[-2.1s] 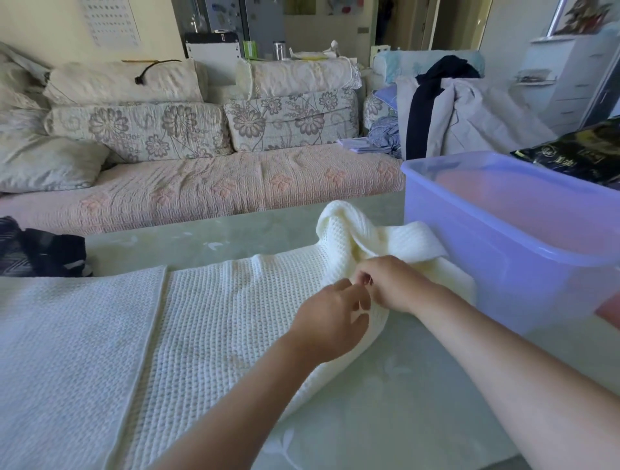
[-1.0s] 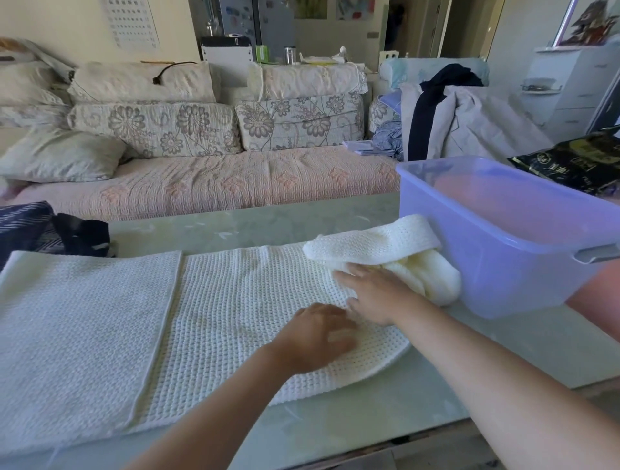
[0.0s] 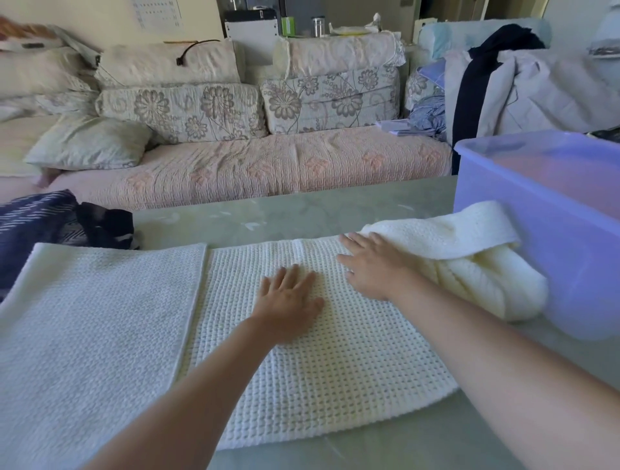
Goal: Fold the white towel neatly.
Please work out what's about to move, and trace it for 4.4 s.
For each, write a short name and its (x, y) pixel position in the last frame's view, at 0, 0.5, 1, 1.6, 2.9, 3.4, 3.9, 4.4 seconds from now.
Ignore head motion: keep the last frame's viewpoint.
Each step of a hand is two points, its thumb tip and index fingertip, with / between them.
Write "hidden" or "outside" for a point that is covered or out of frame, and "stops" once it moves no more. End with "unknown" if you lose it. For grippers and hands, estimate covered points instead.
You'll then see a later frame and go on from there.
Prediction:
white knitted towel: (237, 315) (218, 341) (145, 359) (107, 366) (327, 323) (303, 320) (305, 329) (302, 334)
left hand: (321, 296)/(312, 267) (183, 300)/(177, 270) outside outside (302, 307)/(308, 286) (269, 438)/(286, 347) (212, 445)/(243, 366) (183, 447)/(223, 419)
right hand: (346, 268)/(337, 251) (198, 286)/(209, 271) (50, 291)/(26, 285) (41, 264)/(41, 273) (340, 257)/(322, 253) (342, 325)/(341, 289) (369, 335)/(358, 317) (362, 368)/(358, 336)

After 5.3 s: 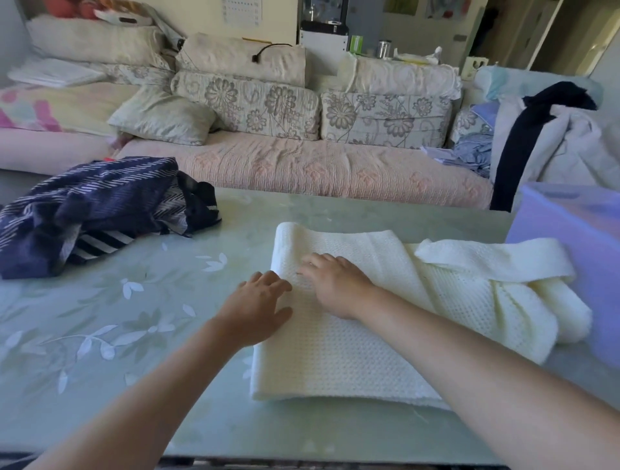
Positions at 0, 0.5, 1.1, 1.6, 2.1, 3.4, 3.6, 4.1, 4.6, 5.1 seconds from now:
white knitted towel: (373, 325) (340, 327) (261, 303) (244, 301) (284, 317) (319, 289) (328, 281) (382, 309) (368, 291) (374, 295)
left hand: (291, 308)/(291, 289) (288, 308)/(286, 282) (159, 288)/(194, 273) (183, 283)/(183, 254) (294, 294)/(296, 273) (410, 283)/(417, 287) (442, 288)/(444, 263) (432, 228)/(427, 197) (549, 337)/(527, 312) (533, 342)/(534, 338)
right hand: (319, 280)/(297, 267) (285, 242)/(275, 244) (214, 227)/(209, 223) (185, 244)/(185, 220) (311, 288)/(304, 268) (481, 307)/(463, 279) (494, 278)/(486, 275) (472, 252)/(478, 210) (535, 283)/(518, 269) (556, 320)/(554, 309)

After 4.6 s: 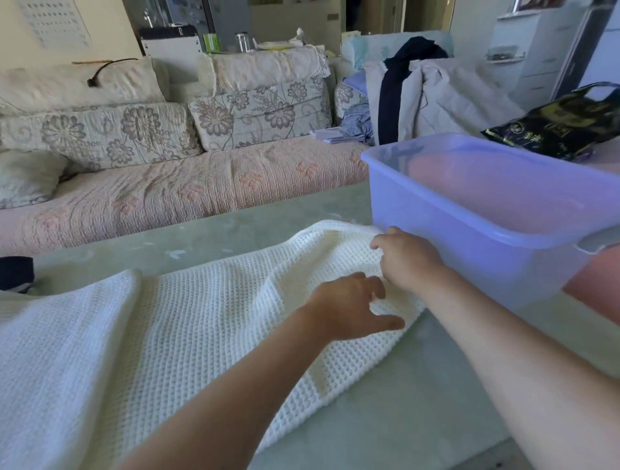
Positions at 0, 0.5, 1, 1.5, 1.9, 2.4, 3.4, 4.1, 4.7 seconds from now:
white knitted towel: (208, 334) (189, 349) (56, 386) (93, 390) (96, 410) (130, 390) (137, 375) (148, 363) (163, 360)
left hand: (398, 319)/(381, 294) (376, 337)/(379, 329) (192, 278)/(205, 260) (266, 349)/(255, 289) (137, 352)/(156, 328) (169, 310)/(163, 285) (181, 307)/(180, 293) (175, 287)/(175, 286) (169, 275)/(180, 267)
right hand: (389, 256)/(374, 244) (409, 293)/(411, 278) (215, 337)/(208, 317) (269, 330)/(273, 291) (250, 274)/(254, 289) (256, 263)/(235, 268) (279, 258)/(281, 263) (270, 239)/(277, 240) (242, 264)/(245, 247)

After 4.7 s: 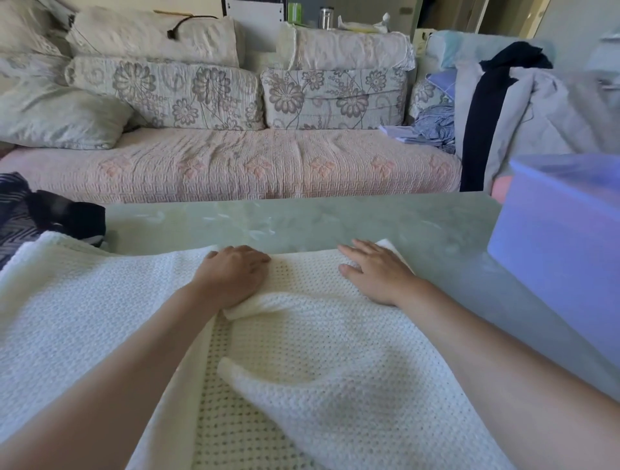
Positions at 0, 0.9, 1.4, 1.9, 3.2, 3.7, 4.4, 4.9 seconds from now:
white knitted towel: (242, 359) (131, 412) (132, 417) (163, 427) (128, 446) (164, 414) (225, 369) (233, 361)
left hand: (261, 261)/(269, 253) (277, 448)/(287, 415) (285, 390)/(295, 392) outside/(317, 450) (238, 435)/(262, 454) outside (241, 263)/(240, 256) (247, 242)/(244, 223)
right hand: (341, 264)/(340, 244) outside/(327, 423) (385, 414)/(367, 427) (372, 457)/(353, 380) (420, 464)/(367, 422) (391, 444)/(397, 449) (349, 253)/(338, 240) (366, 246)/(353, 237)

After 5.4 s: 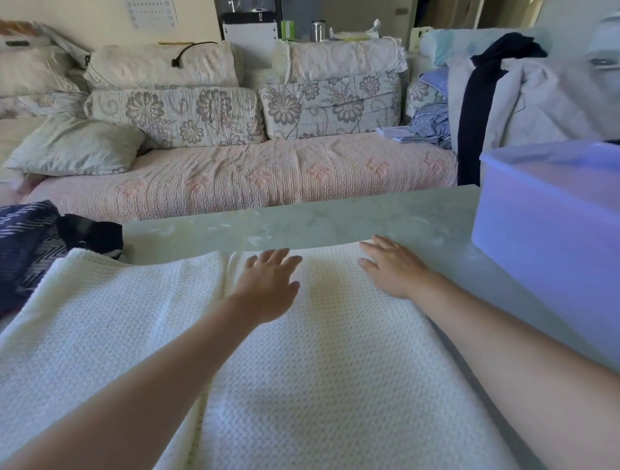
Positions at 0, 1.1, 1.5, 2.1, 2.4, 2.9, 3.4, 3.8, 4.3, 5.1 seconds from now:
white knitted towel: (262, 359) (172, 352) (94, 409) (101, 397) (157, 390) (208, 379) (209, 379) (205, 394) (177, 412) (189, 410)
left hand: (299, 278)/(299, 252) (268, 362)/(296, 364) outside/(2, 407) (48, 422)/(47, 348) (107, 422)/(110, 348) (127, 379)/(169, 337) (143, 415)/(160, 375) (100, 394)/(158, 349) outside/(36, 402) outside/(156, 420)
right hand: (361, 257)/(363, 239) (338, 240)/(319, 226) (119, 248)/(115, 230) (120, 340)/(146, 304) (183, 333)/(203, 292) (191, 372)/(210, 323) (242, 382)/(211, 333) (212, 449)/(212, 368) (222, 460)/(165, 416) outside/(155, 446)

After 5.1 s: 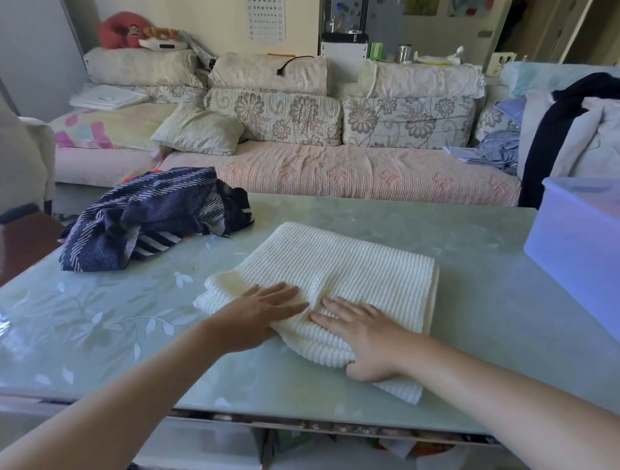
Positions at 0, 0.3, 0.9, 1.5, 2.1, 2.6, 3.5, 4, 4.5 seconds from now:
white knitted towel: (329, 296) (317, 295) (306, 288) (305, 284) (313, 281) (310, 257) (299, 278) (293, 271) (267, 276)
left hand: (282, 326)/(309, 298) (237, 289)/(270, 269) (277, 329)/(289, 283) (284, 361)/(298, 313) (225, 288)/(250, 271) (253, 216)/(254, 204) (272, 255)/(277, 236) (318, 299)/(307, 255) (290, 312)/(278, 257)
right hand: (348, 364)/(313, 308) (325, 329)/(299, 311) (408, 312)/(356, 281) (408, 329)/(360, 302) (388, 287)/(384, 281) (381, 229)/(380, 219) (361, 300)/(366, 312) (339, 290)/(326, 293) (334, 255)/(315, 232)

